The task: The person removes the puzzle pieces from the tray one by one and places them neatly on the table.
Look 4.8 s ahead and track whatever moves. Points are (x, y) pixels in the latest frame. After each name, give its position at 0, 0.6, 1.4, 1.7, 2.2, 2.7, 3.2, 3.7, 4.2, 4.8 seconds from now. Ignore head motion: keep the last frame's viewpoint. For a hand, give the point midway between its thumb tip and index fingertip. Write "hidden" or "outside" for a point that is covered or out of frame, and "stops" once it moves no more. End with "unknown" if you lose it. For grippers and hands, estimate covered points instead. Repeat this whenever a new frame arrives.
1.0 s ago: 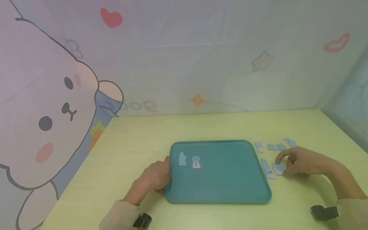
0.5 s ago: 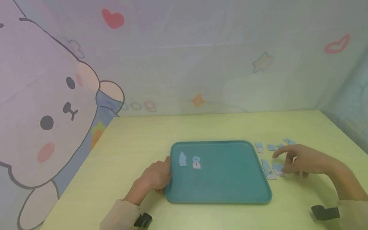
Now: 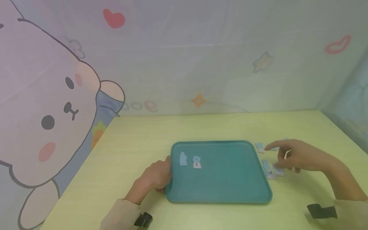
right hand: (263, 154) (248, 150) (226, 151) (218, 152) (208, 153) (203, 154) (198, 158) (196, 159) stops

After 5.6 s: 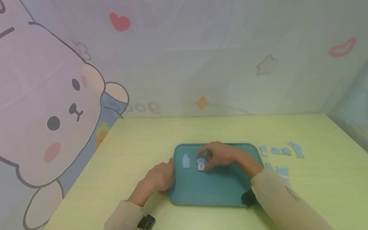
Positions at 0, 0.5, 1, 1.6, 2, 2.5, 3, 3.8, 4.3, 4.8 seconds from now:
blue and white puzzle piece with a dark mark: (201, 164) (204, 163) (209, 162) (219, 166) (226, 166) (232, 170) (243, 170) (258, 168) (265, 168) (275, 163)
right hand: (199, 161) (202, 159) (207, 159) (215, 162) (223, 163) (228, 166) (237, 166) (251, 163) (259, 162) (268, 158)

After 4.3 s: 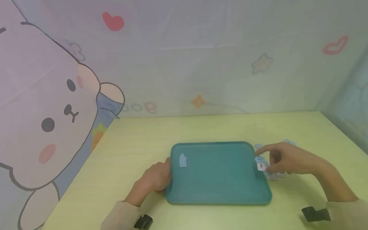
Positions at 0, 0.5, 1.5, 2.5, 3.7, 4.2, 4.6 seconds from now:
blue and white puzzle piece with a dark mark: (260, 164) (270, 158) (286, 160) (292, 165) (293, 167) stops
right hand: (254, 159) (263, 154) (278, 155) (286, 160) (285, 162) (283, 158) (279, 152)

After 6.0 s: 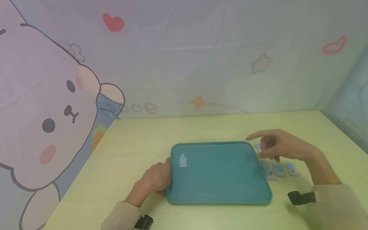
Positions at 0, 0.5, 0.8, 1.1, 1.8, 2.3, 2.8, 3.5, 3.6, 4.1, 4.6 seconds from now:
right hand: (247, 146) (237, 146) (228, 147) (217, 148) (201, 148) (192, 148) (187, 152) stops

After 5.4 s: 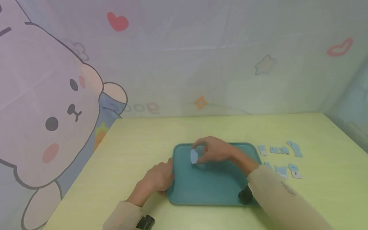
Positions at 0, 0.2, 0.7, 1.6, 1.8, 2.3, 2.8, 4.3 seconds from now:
plain light blue puzzle piece: (194, 157) (196, 156) (208, 156) (232, 159) (238, 160) (254, 158) (264, 160) (294, 155)
right hand: (192, 153) (194, 153) (205, 153) (227, 156) (234, 156) (248, 155) (257, 156) (285, 151)

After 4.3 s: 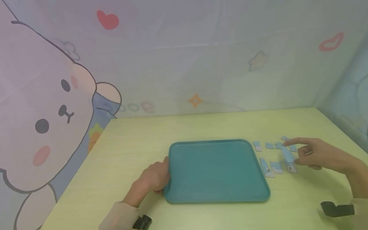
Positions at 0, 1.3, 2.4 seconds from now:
plain light blue puzzle piece: (288, 155) (281, 163) (300, 161)
right hand: (280, 151) (279, 162) (298, 164)

